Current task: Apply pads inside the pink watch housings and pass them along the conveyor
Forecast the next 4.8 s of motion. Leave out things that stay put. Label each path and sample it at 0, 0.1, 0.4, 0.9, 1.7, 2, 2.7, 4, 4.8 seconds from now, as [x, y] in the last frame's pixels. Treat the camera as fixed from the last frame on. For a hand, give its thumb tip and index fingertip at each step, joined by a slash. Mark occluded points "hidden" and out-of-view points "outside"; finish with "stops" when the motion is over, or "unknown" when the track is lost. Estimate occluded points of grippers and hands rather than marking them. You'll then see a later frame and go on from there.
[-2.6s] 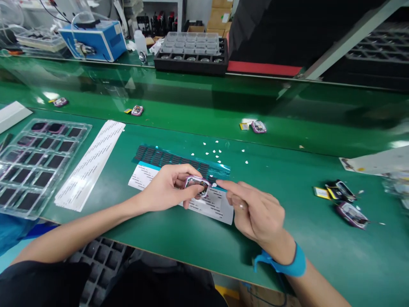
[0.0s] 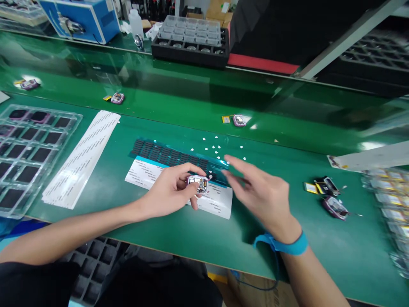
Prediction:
pink watch housing with battery: [199, 184] [200, 187] [200, 188] [197, 192] [203, 196] [205, 215] [208, 216] [210, 194] [210, 195]
metal tweezers: [240, 178] [228, 199] [223, 204] [211, 210] [243, 195] [294, 190] [254, 199] [254, 177] [257, 179]
left hand: [201, 185]/[206, 178] [202, 189]/[205, 181] [202, 191]/[202, 181] [201, 195]/[198, 189] [208, 197]/[209, 193] [207, 216]/[217, 207] [209, 214]/[219, 206] [211, 205]/[219, 186] [213, 206]/[220, 187]
right hand: [232, 171]/[224, 157] [228, 181]/[210, 172] [229, 185]/[209, 177] [217, 191]/[201, 186] [219, 188]/[211, 194] [298, 174]/[260, 195] [248, 194]/[240, 212] [248, 171]/[238, 182] [249, 173]/[238, 184]

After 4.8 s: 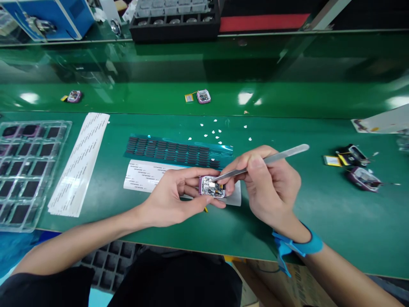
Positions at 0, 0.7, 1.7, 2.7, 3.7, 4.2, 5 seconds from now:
pink watch housing with battery: [212, 187] [206, 175] [241, 220] [183, 156] [187, 155] [187, 154] [189, 160]
metal tweezers: [262, 163] [253, 149] [263, 155] [233, 214] [236, 209] [244, 205] [254, 191]
left hand: [217, 199]/[222, 177] [205, 168]/[208, 170] [212, 185]/[227, 190] [201, 158]/[179, 165] [194, 157]/[190, 146] [190, 157]/[190, 144] [199, 161]/[195, 154]
right hand: [252, 157]/[240, 171] [241, 152]/[230, 160] [249, 147]/[235, 141] [220, 197]/[198, 191] [218, 192]/[201, 178] [221, 190]/[205, 176] [227, 181]/[211, 176]

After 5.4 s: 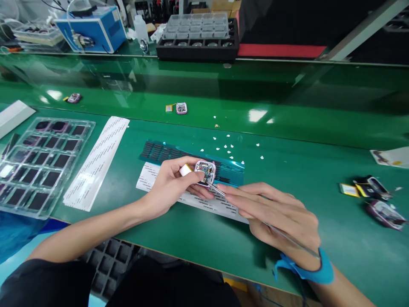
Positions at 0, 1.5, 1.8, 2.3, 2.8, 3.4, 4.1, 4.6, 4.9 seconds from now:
pink watch housing with battery: [204, 172] [203, 178] [202, 159] [165, 127] [139, 103] stops
pink watch housing with battery: [181, 108] [181, 108] [181, 108] [164, 105] [225, 173] [215, 188] [210, 188] [209, 186] [211, 194]
metal tweezers: [265, 223] [253, 227] [268, 214] [239, 203] [266, 206] [246, 214] [234, 209] [246, 207] [249, 204]
left hand: [212, 174]/[210, 169] [215, 184]/[210, 182] [207, 159]/[203, 148] [161, 106]/[163, 105] [224, 160]/[219, 157] [214, 192]/[224, 182] [210, 188]/[218, 181] [213, 183]/[212, 183] [219, 192]/[215, 191]
right hand: [241, 205]/[221, 197] [227, 208]/[208, 201] [243, 198]/[234, 185] [231, 201]/[214, 194] [243, 193]/[239, 189] [227, 190]/[223, 188] [236, 192]/[214, 187] [226, 190]/[217, 188] [226, 187]/[220, 186]

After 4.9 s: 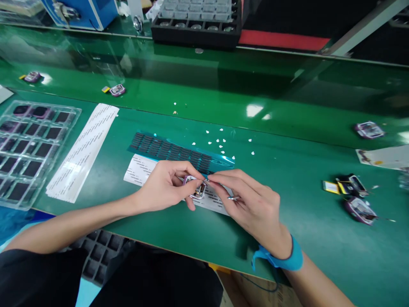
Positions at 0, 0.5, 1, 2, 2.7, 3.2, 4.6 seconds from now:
pink watch housing with battery: [196, 188] [197, 188] [195, 181] [194, 186] [196, 193] [205, 198] [209, 205]
metal tweezers: [234, 198] [231, 204] [243, 182] [219, 210] [234, 190] [330, 183] [281, 187]
left hand: [206, 186]/[202, 185] [209, 187]/[206, 184] [202, 181]/[201, 175] [199, 187]/[200, 188] [201, 194]/[204, 191] [209, 197]/[215, 197] [206, 202]/[216, 204]
right hand: [214, 181]/[207, 180] [215, 182]/[204, 179] [235, 169]/[225, 150] [220, 191]/[205, 183] [204, 190]/[208, 192] [346, 144]/[284, 185] [273, 178]/[255, 182]

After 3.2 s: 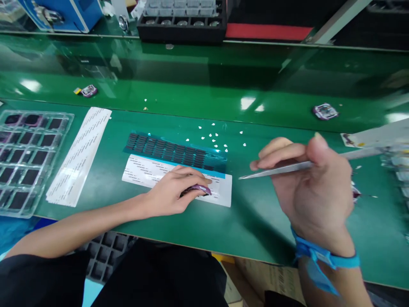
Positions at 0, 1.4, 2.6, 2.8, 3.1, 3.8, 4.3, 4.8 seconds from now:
pink watch housing with battery: [200, 190] [204, 196] [205, 196] [207, 198] [209, 198] [207, 194] [206, 193] [205, 188]
metal tweezers: [307, 165] [270, 174] [262, 178] [269, 179] [259, 187] [232, 194] [233, 188] [233, 181]
left hand: [205, 189]/[210, 190] [203, 194]/[212, 196] [203, 195]/[210, 196] [204, 196]/[211, 198] [207, 195]/[216, 195] [199, 191]/[208, 191] [197, 191]/[212, 190] [195, 185]/[210, 183]
right hand: [317, 128]/[269, 171] [261, 166]/[247, 172] [251, 170]/[240, 178] [259, 175]/[244, 178] [246, 185]/[232, 185] [211, 185]/[206, 182] [213, 185]/[212, 191] [216, 176]/[212, 177]

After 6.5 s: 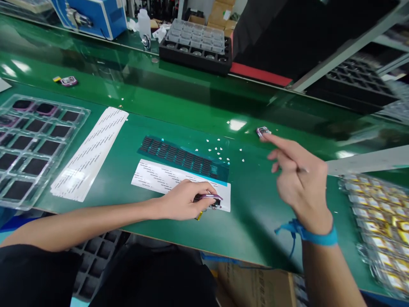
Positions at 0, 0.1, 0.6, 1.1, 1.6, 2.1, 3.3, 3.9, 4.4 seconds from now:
pink watch housing with battery: [212, 200] [212, 200] [218, 209] [213, 204] [214, 202] [209, 182] [209, 186] [211, 180] [209, 188]
metal tweezers: [300, 171] [309, 203] [275, 209] [256, 198] [260, 195] [267, 170] [250, 178] [248, 171] [250, 176]
left hand: [213, 200]/[217, 200] [214, 200]/[217, 202] [213, 207]/[221, 210] [205, 200]/[213, 200] [208, 198]/[213, 201] [214, 190]/[218, 174] [212, 193]/[220, 175] [206, 178]/[212, 176] [204, 185]/[207, 186]
right hand: [281, 150]/[258, 135] [289, 174]/[259, 160] [295, 196]/[239, 201] [235, 190]/[230, 196] [241, 190]/[235, 192] [249, 163]/[238, 173] [228, 173]/[219, 184] [235, 167]/[224, 178] [232, 176]/[221, 176]

